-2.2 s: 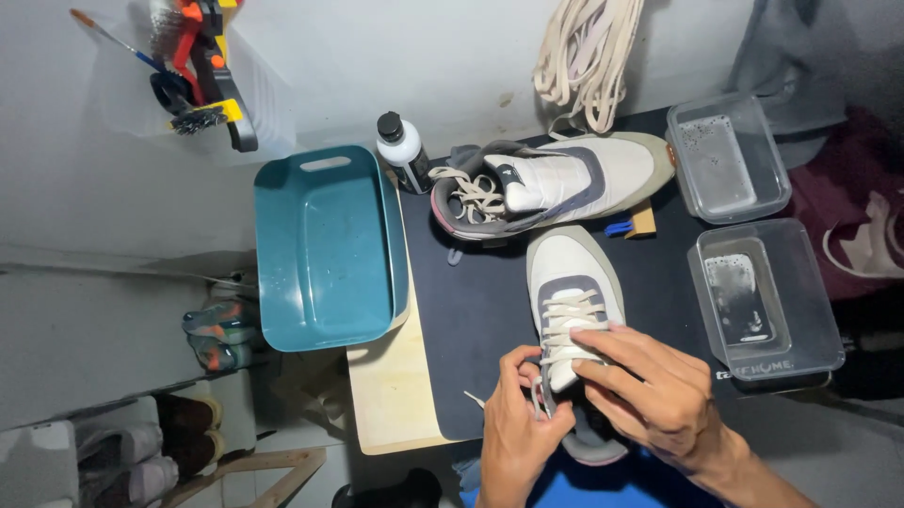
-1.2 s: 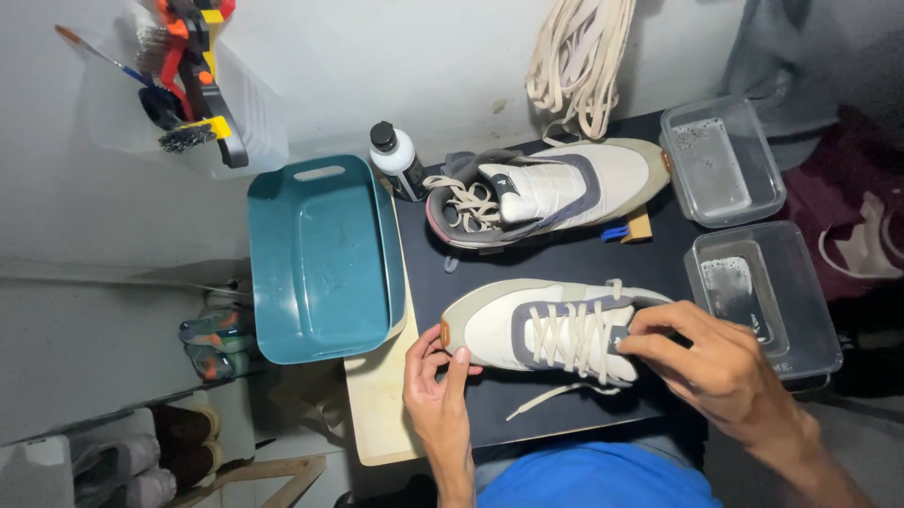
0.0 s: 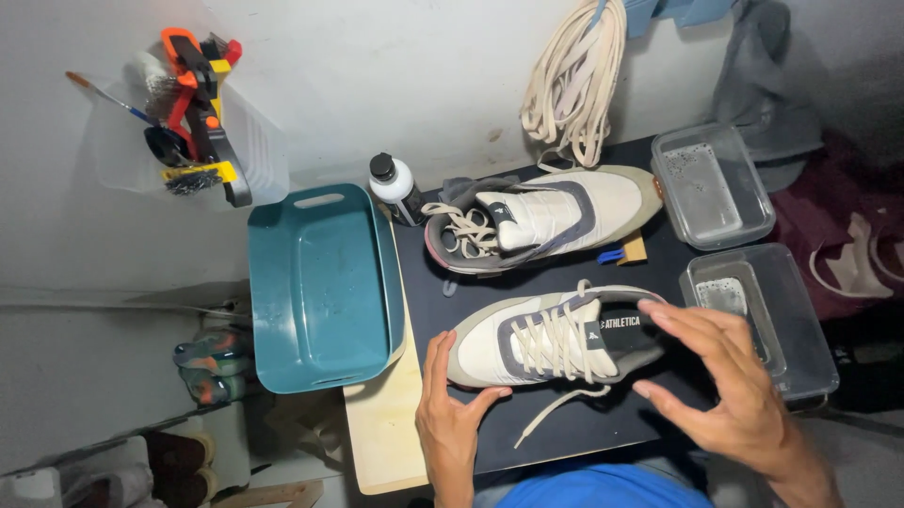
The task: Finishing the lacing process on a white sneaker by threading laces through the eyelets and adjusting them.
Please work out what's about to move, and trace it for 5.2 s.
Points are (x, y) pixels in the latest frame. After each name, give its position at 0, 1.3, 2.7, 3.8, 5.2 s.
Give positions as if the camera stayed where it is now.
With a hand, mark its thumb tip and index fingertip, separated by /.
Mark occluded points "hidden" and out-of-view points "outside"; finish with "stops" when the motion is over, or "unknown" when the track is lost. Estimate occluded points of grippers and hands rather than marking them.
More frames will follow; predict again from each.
white sneaker, laced: (561, 339) (559, 353) (547, 338) (566, 359) (553, 366)
left hand: (508, 386)/(453, 333) (429, 357)/(462, 356) (481, 382)/(420, 333) (471, 385)/(447, 336) (432, 395)/(429, 371)
right hand: (636, 383)/(657, 308) (679, 320)/(660, 289) (648, 362)/(655, 320) (690, 339)/(672, 304) (647, 372)/(648, 291)

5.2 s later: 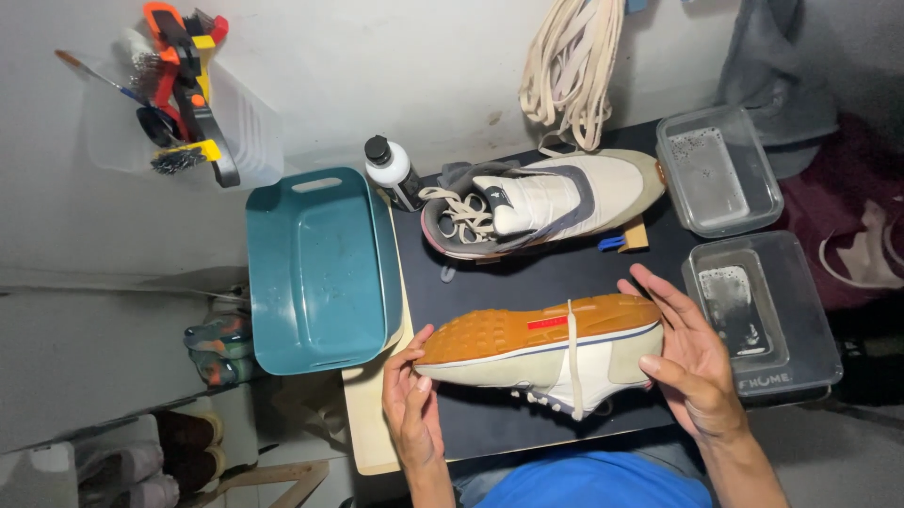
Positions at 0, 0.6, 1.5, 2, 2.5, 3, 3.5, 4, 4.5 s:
left hand: (426, 379)/(424, 356) (462, 387)/(405, 322) (426, 365)/(422, 331) (418, 368)/(415, 338) (426, 388)/(426, 349) (431, 388)/(444, 342) (459, 387)/(410, 324) (460, 392)/(421, 334) (457, 372)/(418, 320)
right hand: (643, 361)/(647, 278) (635, 381)/(672, 276) (645, 378)/(656, 298) (638, 374)/(645, 286) (665, 328)/(654, 284) (677, 342)/(685, 295) (641, 376)/(637, 291) (627, 375)/(618, 298) (611, 401)/(625, 300)

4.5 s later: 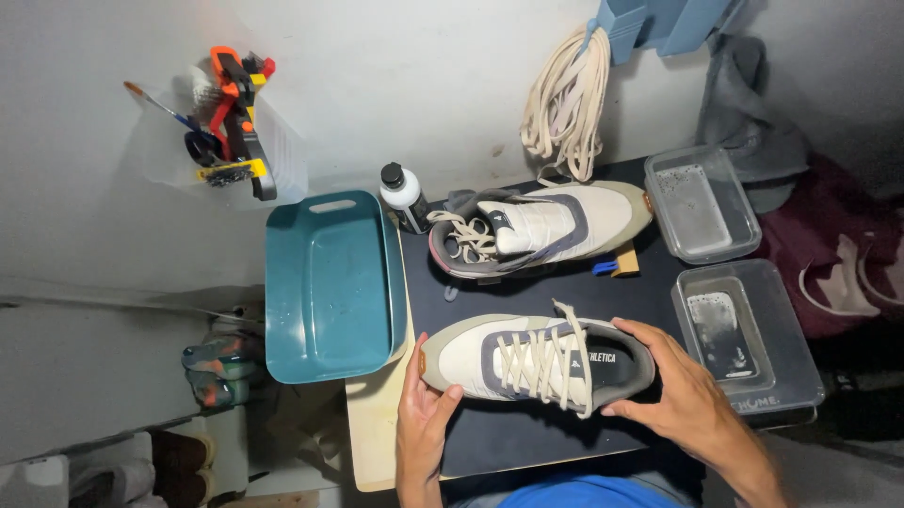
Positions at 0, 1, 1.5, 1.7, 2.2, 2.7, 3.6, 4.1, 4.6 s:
white sneaker, laced: (538, 360) (686, 311) (771, 259) (692, 228) (534, 216) stops
white sneaker, unlaced: (540, 231) (534, 228) (547, 289) (554, 350) (545, 386) (551, 379) (545, 364) stops
loose cream shoelace: (468, 237) (464, 241) (465, 295) (456, 354) (459, 394) (478, 389) (482, 373) stops
left hand: (459, 382)/(423, 334) (447, 247)/(414, 231) (440, 317)/(421, 281) (441, 373)/(421, 340) (444, 416)/(421, 376) (465, 412)/(435, 374) (468, 397)/(437, 360) stops
right hand: (606, 417)/(618, 320) (753, 381)/(810, 300) (877, 302)/(881, 227) (806, 226)/(787, 202) (578, 159)/(580, 183) (581, 150)/(585, 177) (597, 244)/(602, 139) (588, 201)/(604, 139) (610, 210)/(613, 145)

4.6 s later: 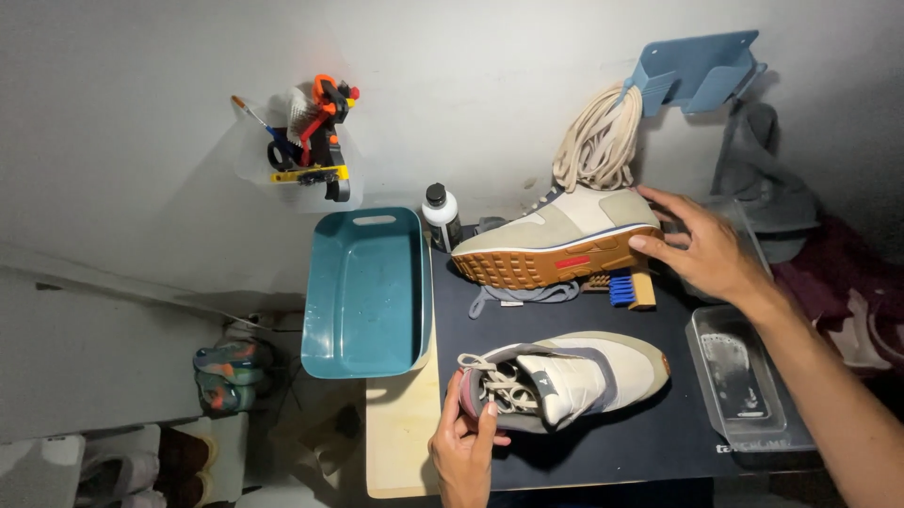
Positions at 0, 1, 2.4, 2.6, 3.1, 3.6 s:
white sneaker, laced: (559, 240) (565, 240) (582, 237) stops
white sneaker, unlaced: (562, 381) (565, 383) (566, 378) (570, 379) (571, 380) (600, 366)
loose cream shoelace: (501, 385) (501, 385) (504, 381) (504, 381) (521, 379) (539, 376)
left hand: (492, 404)/(458, 371) (492, 406)/(460, 371) (484, 410)/(448, 398) (505, 393)/(509, 386) (527, 382)/(527, 389) (562, 408)/(567, 407)
right hand: (636, 241)/(640, 185) (626, 245)/(633, 178) (632, 383)/(634, 351) (605, 411)/(602, 372) (605, 411)/(602, 374) (581, 447)/(563, 377)

